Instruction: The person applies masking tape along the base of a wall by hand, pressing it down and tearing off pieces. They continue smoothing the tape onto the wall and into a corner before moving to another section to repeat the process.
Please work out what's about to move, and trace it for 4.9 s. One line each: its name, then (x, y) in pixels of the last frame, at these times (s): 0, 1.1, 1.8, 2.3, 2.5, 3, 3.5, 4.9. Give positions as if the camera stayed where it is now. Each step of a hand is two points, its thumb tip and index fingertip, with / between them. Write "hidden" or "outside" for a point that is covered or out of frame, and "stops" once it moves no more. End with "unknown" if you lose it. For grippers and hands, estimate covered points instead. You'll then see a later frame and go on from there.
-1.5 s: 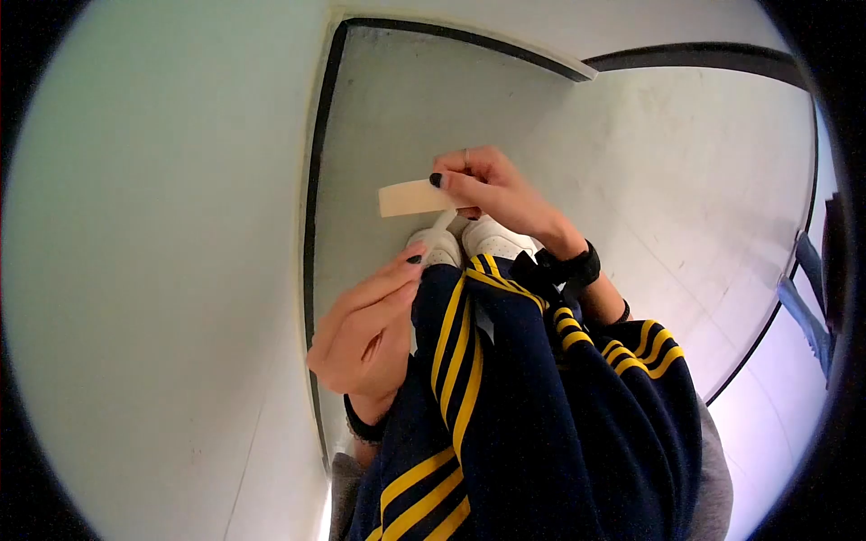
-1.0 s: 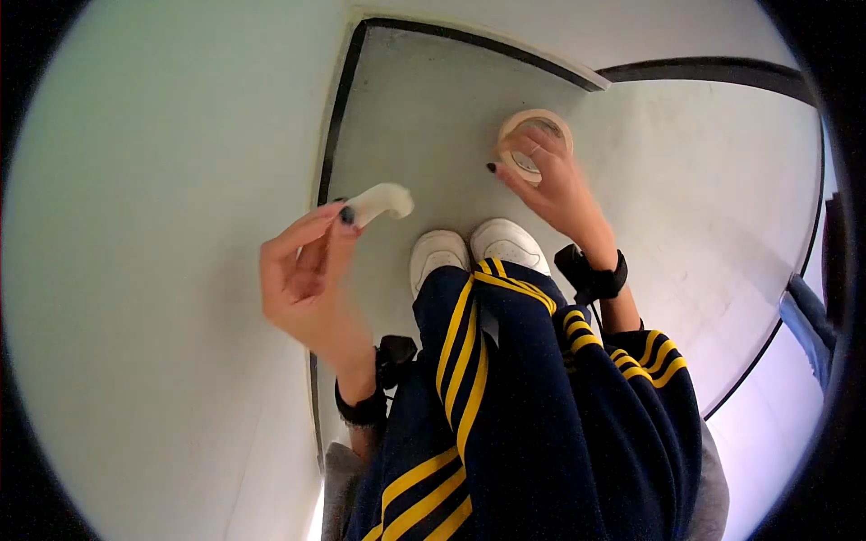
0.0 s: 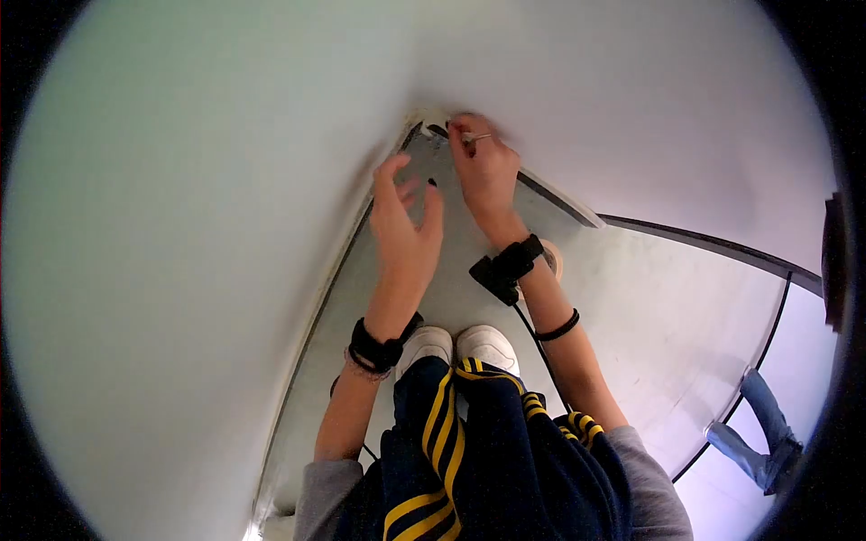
torn strip of masking tape: (436, 128) (418, 133) (410, 127) (416, 124) (420, 123) (423, 121) (427, 113) (427, 113)
left hand: (428, 182)/(405, 156) (440, 203)/(429, 182) (434, 198)/(410, 140) (425, 179)/(413, 127) (430, 176)/(420, 127) (423, 179)/(413, 125) (411, 177)/(404, 114) (424, 177)/(413, 123)
right hand: (457, 127)/(460, 120) (435, 130)/(437, 122) (426, 128)/(427, 120) (426, 128)/(430, 115) (436, 145)/(436, 119) (451, 172)/(431, 119) (470, 171)/(449, 117) (548, 335)/(556, 300)

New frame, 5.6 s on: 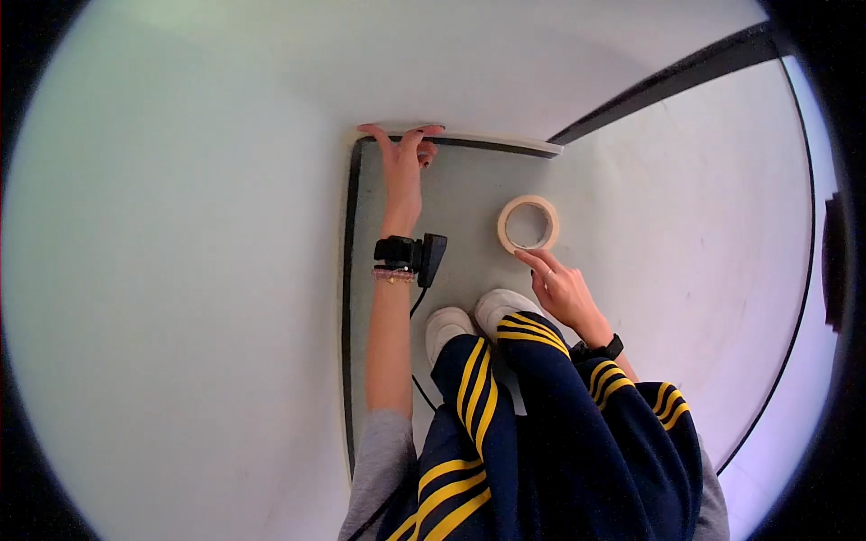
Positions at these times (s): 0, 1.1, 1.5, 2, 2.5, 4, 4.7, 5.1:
roll of masking tape: (528, 226) (651, 307) (648, 374) (646, 379) (650, 380) (737, 255) (698, 170) (684, 169)
left hand: (414, 126)/(368, 118) (531, 163)/(496, 135) (547, 163)/(515, 132) (567, 180)/(546, 142) (665, 271)/(663, 261) (750, 222)/(739, 237) (695, 138)/(693, 155) (674, 133)/(677, 150)
right hand: (536, 274)/(521, 250) (640, 319)/(644, 316) (635, 374)/(641, 372) (632, 379)/(641, 373) (642, 379)/(649, 373) (766, 243)/(752, 255) (714, 150)/(708, 172) (710, 154)/(694, 160)

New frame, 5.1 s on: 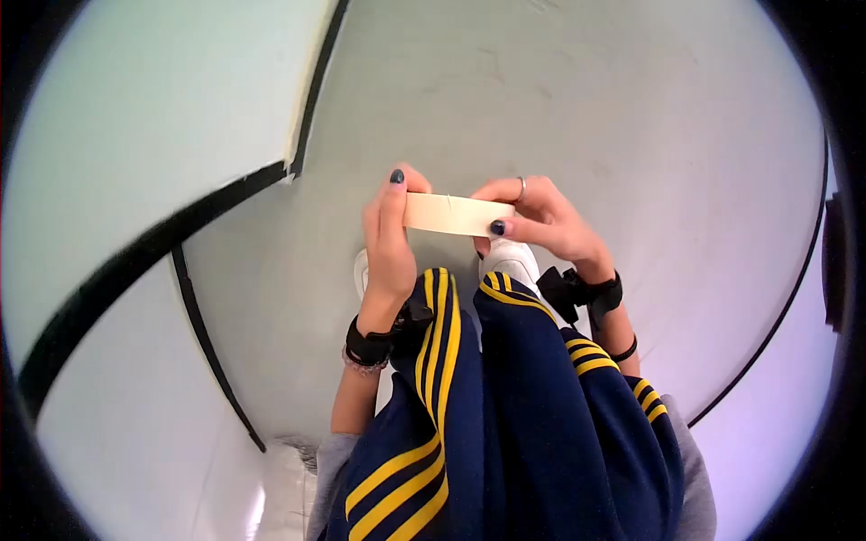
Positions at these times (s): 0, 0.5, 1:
roll of masking tape: (457, 215) (506, 166) (494, 165)
left hand: (398, 173)/(429, 190) (479, 170)/(477, 156) (473, 180)/(462, 175)
right hand: (497, 214)/(465, 214) (500, 205)/(498, 171) (489, 204)/(488, 172)

